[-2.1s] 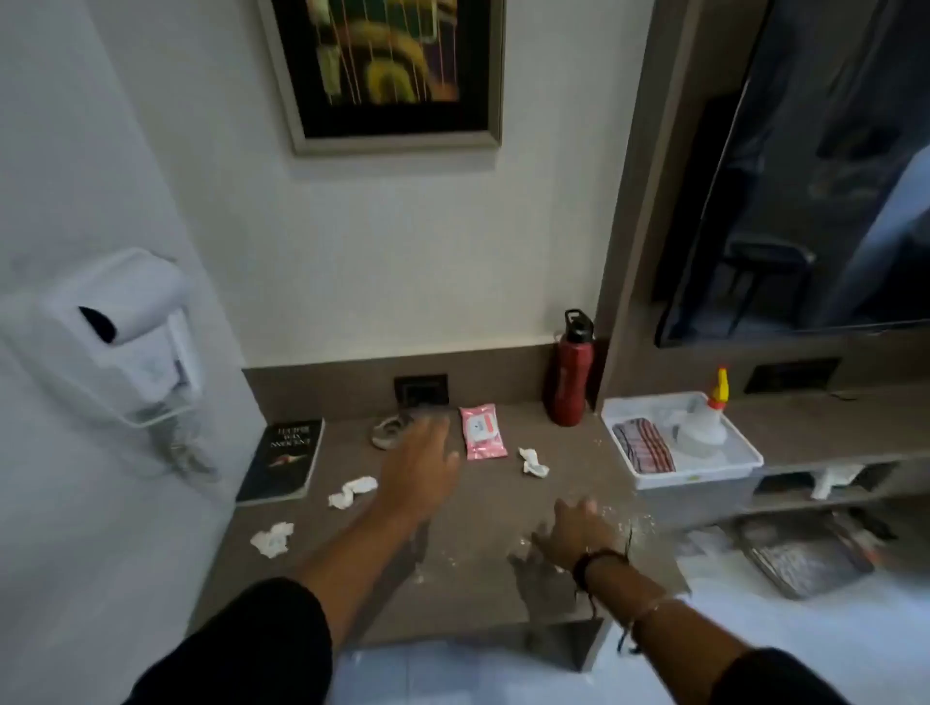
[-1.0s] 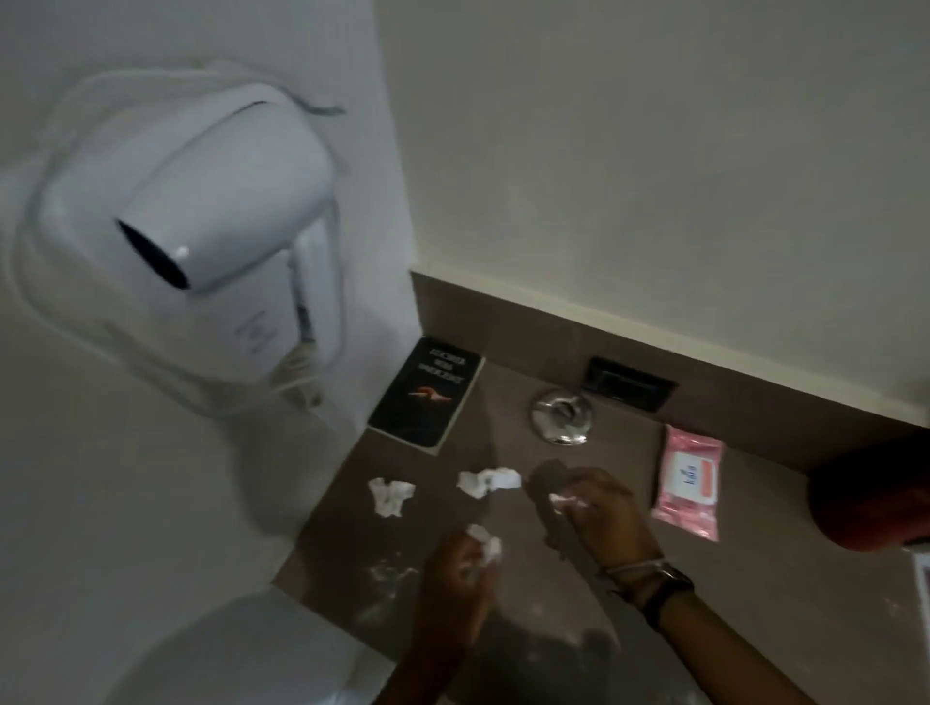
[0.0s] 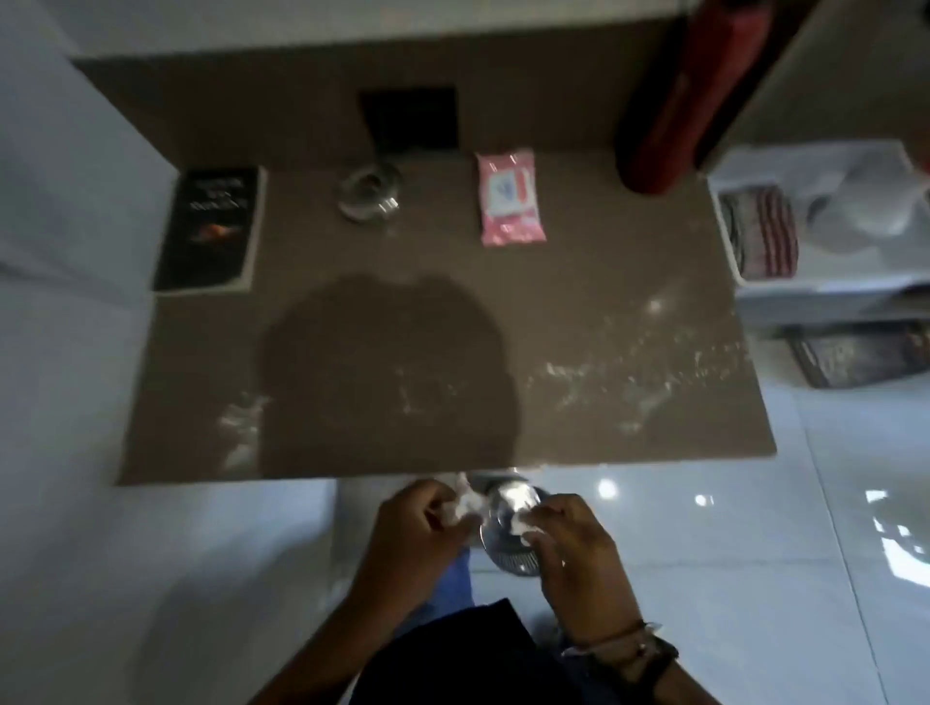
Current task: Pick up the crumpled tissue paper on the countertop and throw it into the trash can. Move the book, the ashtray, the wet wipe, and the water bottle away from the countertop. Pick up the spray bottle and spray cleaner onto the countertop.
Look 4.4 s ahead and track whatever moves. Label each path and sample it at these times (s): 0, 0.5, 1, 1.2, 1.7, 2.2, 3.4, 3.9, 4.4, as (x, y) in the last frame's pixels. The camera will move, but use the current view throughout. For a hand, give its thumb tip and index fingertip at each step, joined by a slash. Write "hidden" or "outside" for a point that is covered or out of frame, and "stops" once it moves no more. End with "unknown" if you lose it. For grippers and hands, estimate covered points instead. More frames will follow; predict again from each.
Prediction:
crumpled white tissue: (464, 504) (516, 521) hidden hidden hidden hidden hidden hidden hidden
round steel ashtray: (371, 192) (371, 192) (371, 192) (371, 192) (383, 197) (206, 263) stops
pink wet wipe pack: (509, 196) (509, 196) (509, 196) (509, 196) (491, 183) (211, 197) (224, 195) stops
red water bottle with black cap: (697, 94) (697, 94) (697, 94) (697, 94) (697, 94) hidden (581, 84) hidden hidden
left hand: (476, 517)/(453, 530) (529, 538)/(520, 531) (495, 489)/(489, 467) (418, 253)/(373, 220) (405, 212)/(364, 178) (241, 257)/(166, 255) (348, 268)/(327, 249) (322, 289)/(306, 281) (541, 237)/(508, 237)
right hand: (539, 527)/(520, 521) (547, 529)/(555, 508) (546, 461)/(534, 457) (487, 253)/(518, 215) (472, 218)/(491, 186) (242, 218)/(226, 188) (522, 128)/(575, 115) unknown

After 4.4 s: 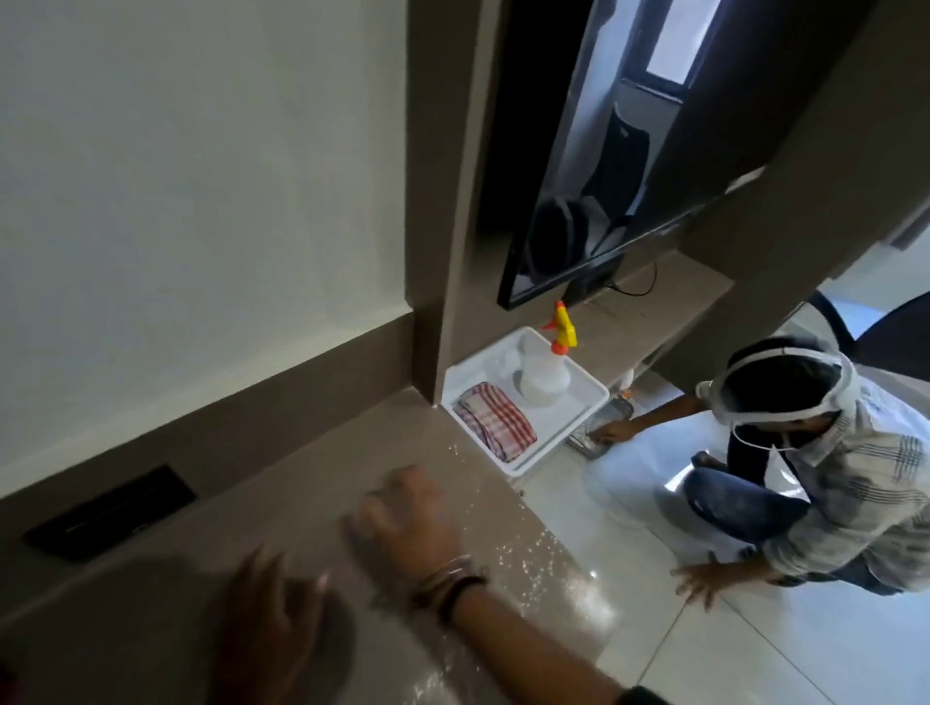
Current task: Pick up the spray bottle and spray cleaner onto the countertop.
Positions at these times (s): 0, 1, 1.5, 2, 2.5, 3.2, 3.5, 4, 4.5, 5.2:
spray bottle with yellow nozzle: (548, 363) (609, 404) outside (615, 626) outside outside outside outside (539, 478) (545, 372)
left hand: (330, 558)/(293, 556) (403, 502)/(361, 472) (286, 662)/(200, 626) (275, 681)/(203, 629) outside outside outside outside (404, 555)/(336, 552) (393, 552)/(324, 548)
right hand: (377, 500)/(394, 478) (578, 393)/(567, 380) outside (566, 623)/(549, 590) outside outside outside outside (530, 443)/(518, 417) (526, 350)/(547, 339)

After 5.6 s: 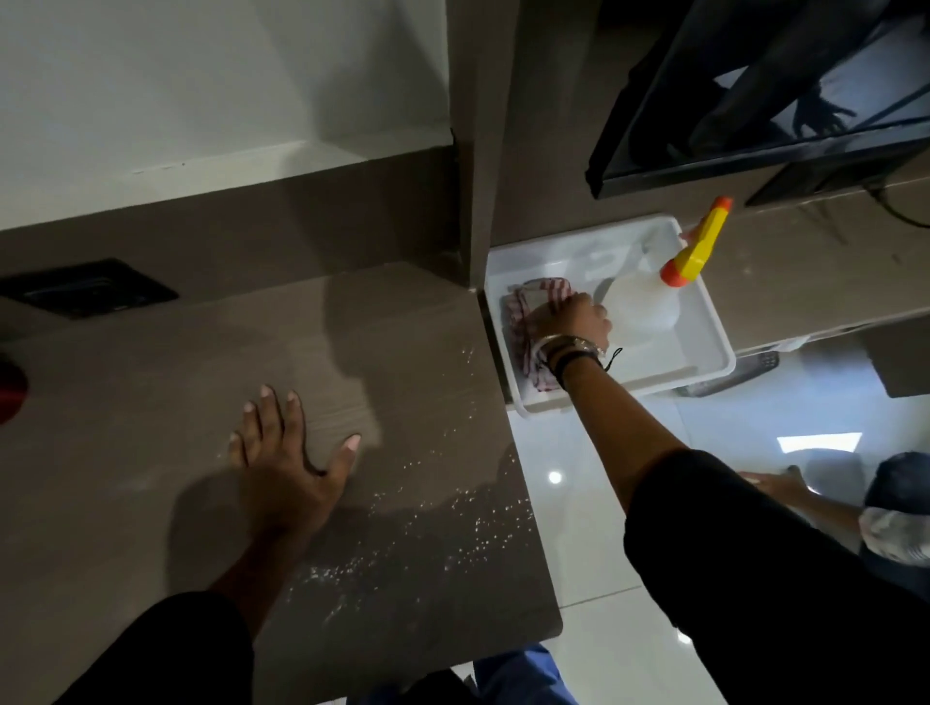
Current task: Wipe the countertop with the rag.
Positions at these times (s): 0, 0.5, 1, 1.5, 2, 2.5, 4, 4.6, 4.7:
red and white checked rag: (535, 329) (554, 343) (398, 570) (367, 560) (410, 510) (440, 477) (416, 361) (427, 551) (314, 565)
left hand: (347, 437)/(287, 400) (347, 441)/(289, 401) (300, 466)/(292, 407) (281, 471)/(293, 419) (275, 469)/(292, 421) (273, 471)/(291, 422) (276, 463)/(286, 413) (210, 475)/(233, 411) (156, 468)/(178, 402)
right hand: (546, 310)/(572, 308) (556, 351)/(569, 328) (355, 610)/(410, 560) (265, 580)/(341, 504) (316, 519)/(397, 455) (364, 472)/(431, 425) (350, 366)/(407, 323) (362, 541)/(423, 487) (241, 610)/(290, 530)

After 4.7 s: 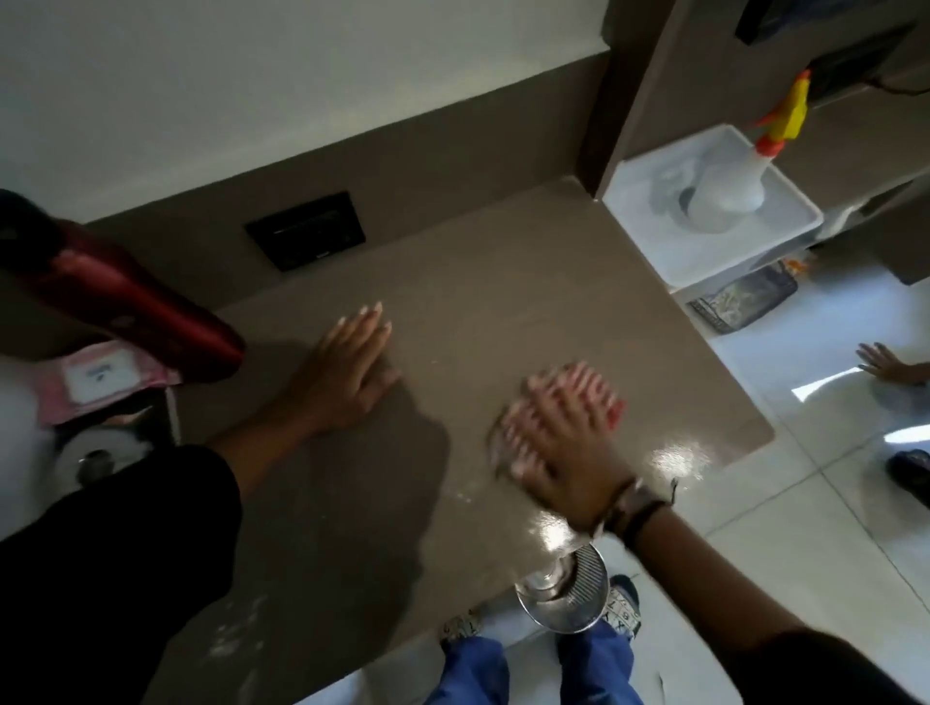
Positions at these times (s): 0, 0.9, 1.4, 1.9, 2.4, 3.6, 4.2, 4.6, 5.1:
red and white checked rag: (559, 416) (436, 305) (515, 357) (536, 392) (423, 501) (162, 703) (143, 703) (527, 412) (429, 531)
left hand: (394, 371)/(385, 326) (341, 377)/(334, 340) (340, 380)/(332, 339) (338, 378)/(332, 335) (330, 368)/(330, 331) outside/(136, 679) outside/(137, 681) (156, 659)/(158, 602) (274, 504)/(250, 473)
right hand: (515, 459)/(516, 407) (408, 333)/(438, 278) (482, 365)/(533, 319) (504, 403)/(557, 355) (416, 552)/(422, 473) outside/(192, 650) outside/(174, 643) (510, 401)/(558, 365) (423, 565)/(434, 490)

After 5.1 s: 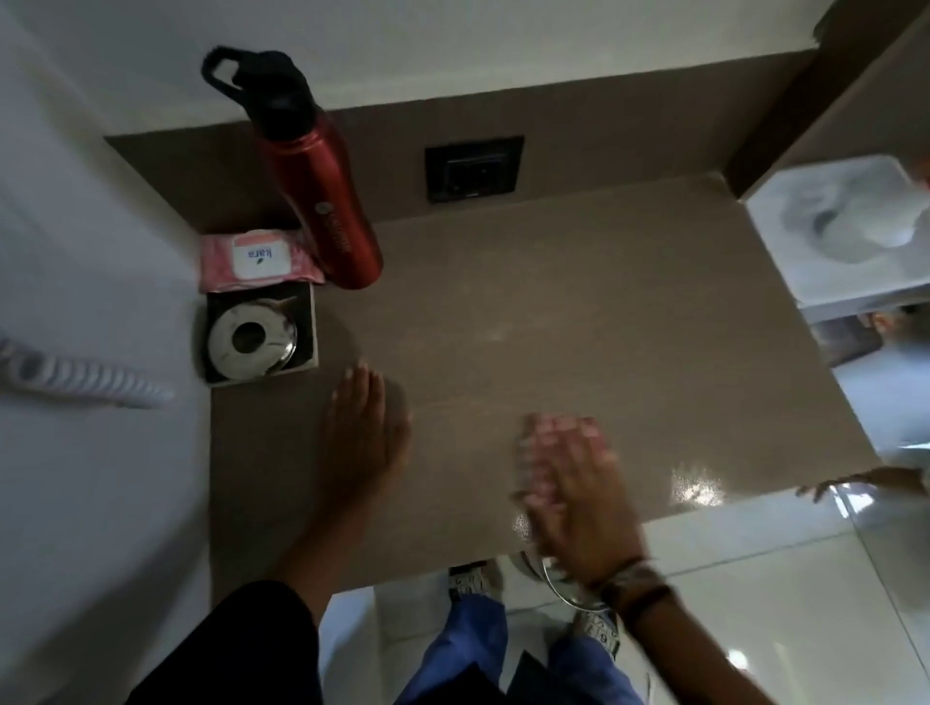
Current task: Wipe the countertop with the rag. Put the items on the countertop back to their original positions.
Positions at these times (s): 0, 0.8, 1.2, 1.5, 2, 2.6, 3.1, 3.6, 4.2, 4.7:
red water bottle with black cap: (310, 177) (310, 177) (310, 177) (310, 177) (310, 177) (310, 177) (310, 177) (310, 177) (369, 183) (769, 128)
red and white checked rag: (561, 458) (726, 433) (679, 478) (686, 488) (744, 471) (812, 214) (781, 233) stops
left hand: (401, 406)/(373, 378) (410, 408)/(371, 377) (421, 412)/(370, 381) (471, 410)/(418, 376) (682, 340)/(641, 316) (694, 304)/(638, 274) (697, 301)/(641, 270) (475, 353)/(424, 354) (432, 380)/(372, 377) (432, 388)/(367, 383)
right hand: (525, 495)/(543, 432) (666, 454)/(738, 397) (637, 559)/(676, 452) (713, 490)/(746, 503) (745, 459)/(750, 479) (837, 216)/(827, 202) (799, 253)/(812, 225) (539, 284)/(549, 233) (339, 238)/(378, 199) (720, 154)/(775, 145)

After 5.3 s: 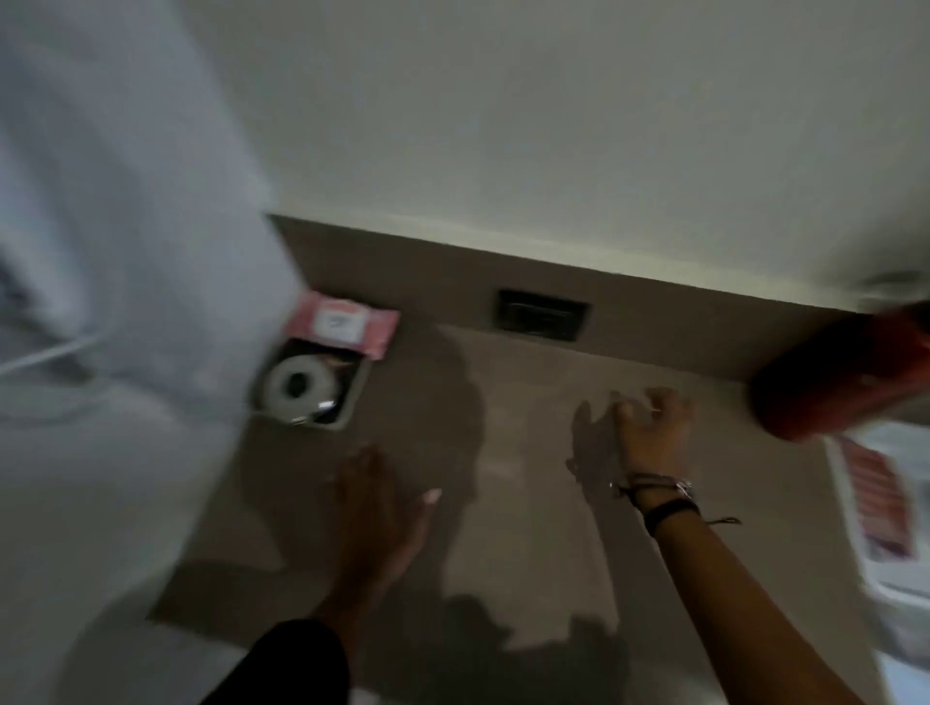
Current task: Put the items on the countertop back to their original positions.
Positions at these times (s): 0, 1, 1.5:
pink wet wipe pack: (343, 323) (560, 383) (593, 390)
left hand: (428, 493)/(377, 466) (422, 493)/(376, 460) (350, 410)/(314, 360)
right hand: (615, 405)/(642, 398) (531, 398)/(576, 384) (570, 395)/(618, 405)

